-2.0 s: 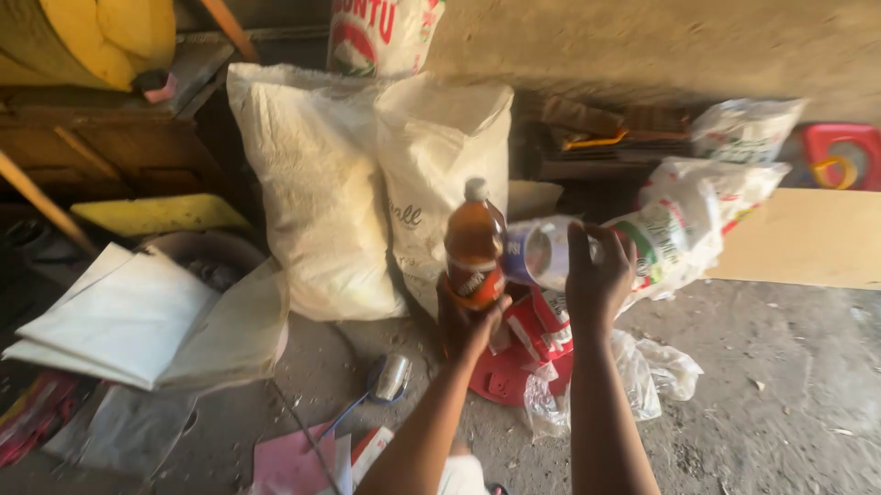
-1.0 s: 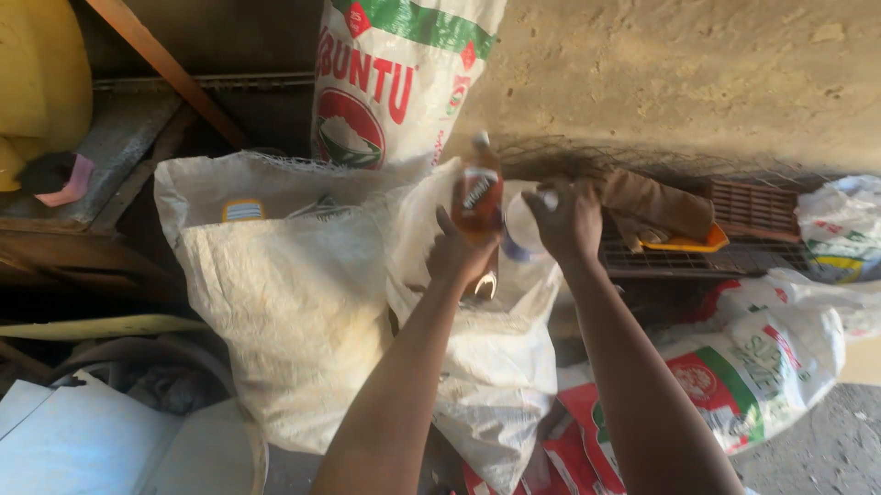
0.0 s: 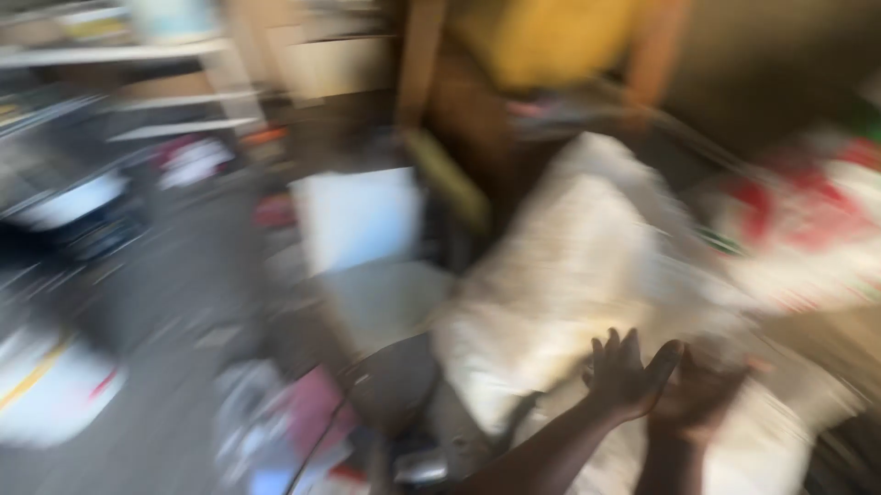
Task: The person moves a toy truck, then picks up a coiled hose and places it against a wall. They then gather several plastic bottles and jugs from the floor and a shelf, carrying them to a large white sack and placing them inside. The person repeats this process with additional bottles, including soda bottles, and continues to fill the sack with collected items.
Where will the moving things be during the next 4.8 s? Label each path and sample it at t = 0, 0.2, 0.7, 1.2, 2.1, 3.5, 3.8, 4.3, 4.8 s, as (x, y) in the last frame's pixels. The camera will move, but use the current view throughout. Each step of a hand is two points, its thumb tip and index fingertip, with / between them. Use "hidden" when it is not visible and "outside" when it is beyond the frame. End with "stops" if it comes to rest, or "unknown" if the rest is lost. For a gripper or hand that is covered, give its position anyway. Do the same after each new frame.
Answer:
left hand: (668, 353)/(633, 332) (461, 330)/(466, 332) (241, 442)/(244, 445) outside outside outside outside outside outside
right hand: (755, 367)/(711, 339) (641, 360)/(615, 345) (382, 365)/(378, 372) outside outside outside outside outside outside

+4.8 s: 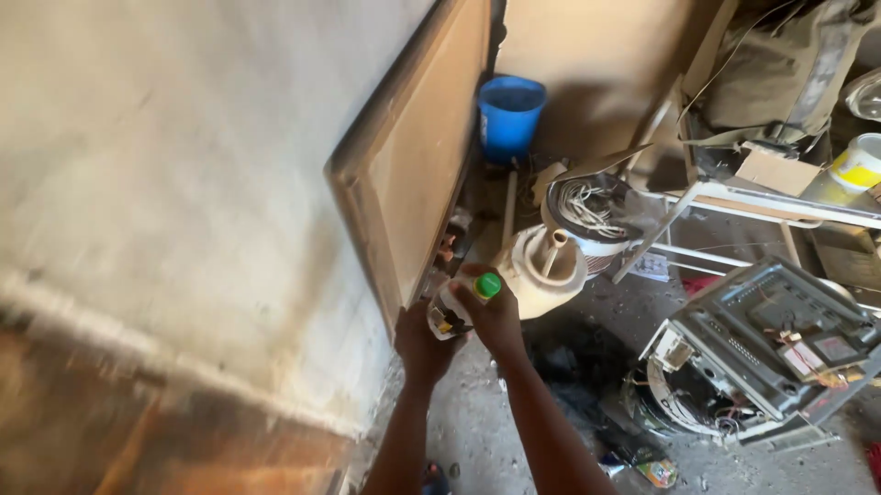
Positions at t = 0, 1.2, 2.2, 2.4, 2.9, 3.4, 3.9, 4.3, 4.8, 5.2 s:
clear bottle with green cap and black-yellow label: (458, 305) (508, 97) (498, 173) (492, 177) (489, 182) (528, 171) (638, 108) (694, 227) (679, 434) outside
yellow plastic jug with dark cap: hidden (555, 180) (555, 180) (555, 193) (553, 184) (540, 127) (668, 71) (762, 213) (725, 423) outside
left hand: (466, 332)/(438, 303) (514, 134)/(493, 130) (510, 176)/(501, 179) (506, 179)/(494, 178) (504, 184)/(491, 181) (521, 176)/(520, 163) (616, 126)/(640, 106) (665, 244)/(708, 245) (625, 439)/(670, 451) outside
right hand: (458, 289)/(469, 268) (556, 139)/(561, 141) (539, 210)/(544, 214) (543, 219)/(550, 223) (533, 215)/(543, 222) (551, 155)/(559, 163) (681, 106)/(683, 118) (738, 258)/(741, 275) (673, 391)/(706, 475) (663, 489)/outside

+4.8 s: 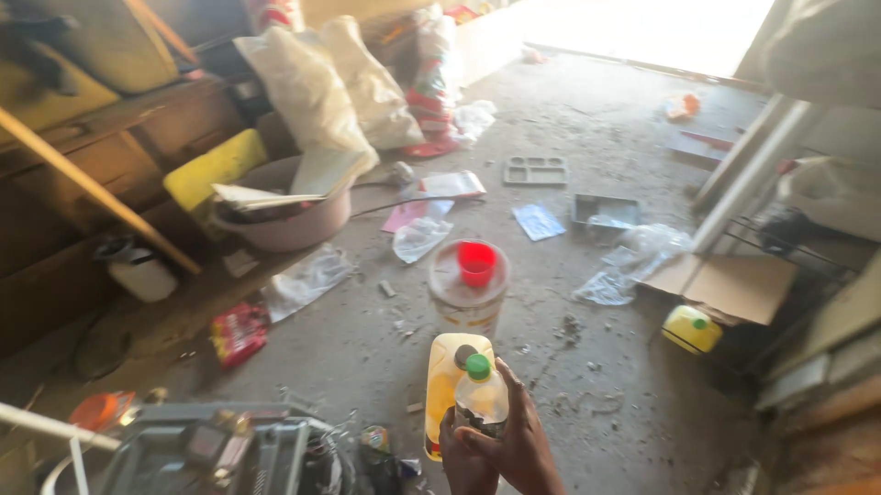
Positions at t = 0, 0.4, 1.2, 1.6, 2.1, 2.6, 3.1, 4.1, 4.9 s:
clear bottle with green cap and black-yellow label: (480, 401) (573, 357) (622, 145) (641, 97) (550, 52) (500, 26) (476, 1) (397, 1) (325, 15)
yellow plastic jug with dark cap: (453, 385) (541, 340) (581, 137) (612, 90) (533, 50) (479, 26) (453, 13) outside outside
left hand: (505, 429)/(476, 401) (589, 401)/(551, 361) (623, 189)/(589, 172) (644, 136)/(614, 122) (556, 79)/(535, 69) (505, 54)/(486, 46) (470, 32)/(451, 31) (361, 12)/(362, 11) (329, 0)/outside
right hand: (465, 431)/(504, 363) (549, 370)/(598, 330) (606, 152)/(638, 128) (627, 104)/(652, 85) (545, 61)/(555, 42) (495, 32)/(507, 15) (471, 5)/outside (394, 4)/outside (324, 16)/(325, 6)

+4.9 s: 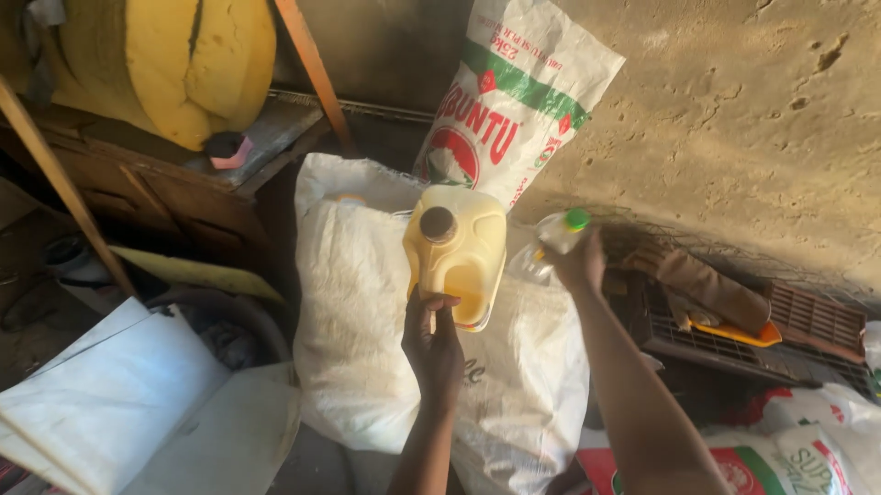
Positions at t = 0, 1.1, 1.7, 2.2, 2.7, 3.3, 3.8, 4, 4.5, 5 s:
left hand: (446, 301)/(451, 303) (545, 316)/(542, 323) (429, 272)/(435, 265) outside outside unknown
right hand: (540, 246)/(579, 223) (579, 313)/(579, 311) (453, 272)/(444, 250) outside outside unknown

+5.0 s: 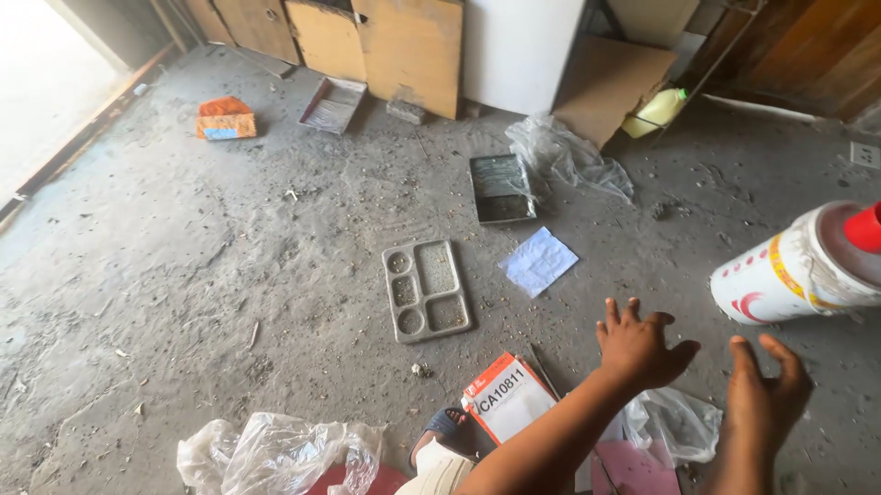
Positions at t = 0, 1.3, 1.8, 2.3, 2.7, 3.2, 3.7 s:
left hand: (698, 349)/(668, 316) (494, 61)/(479, 46) (436, 66)/(421, 52) (556, 126)/(553, 115) (669, 214)/(666, 203) (645, 317)/(642, 308) (665, 358)/(662, 351)

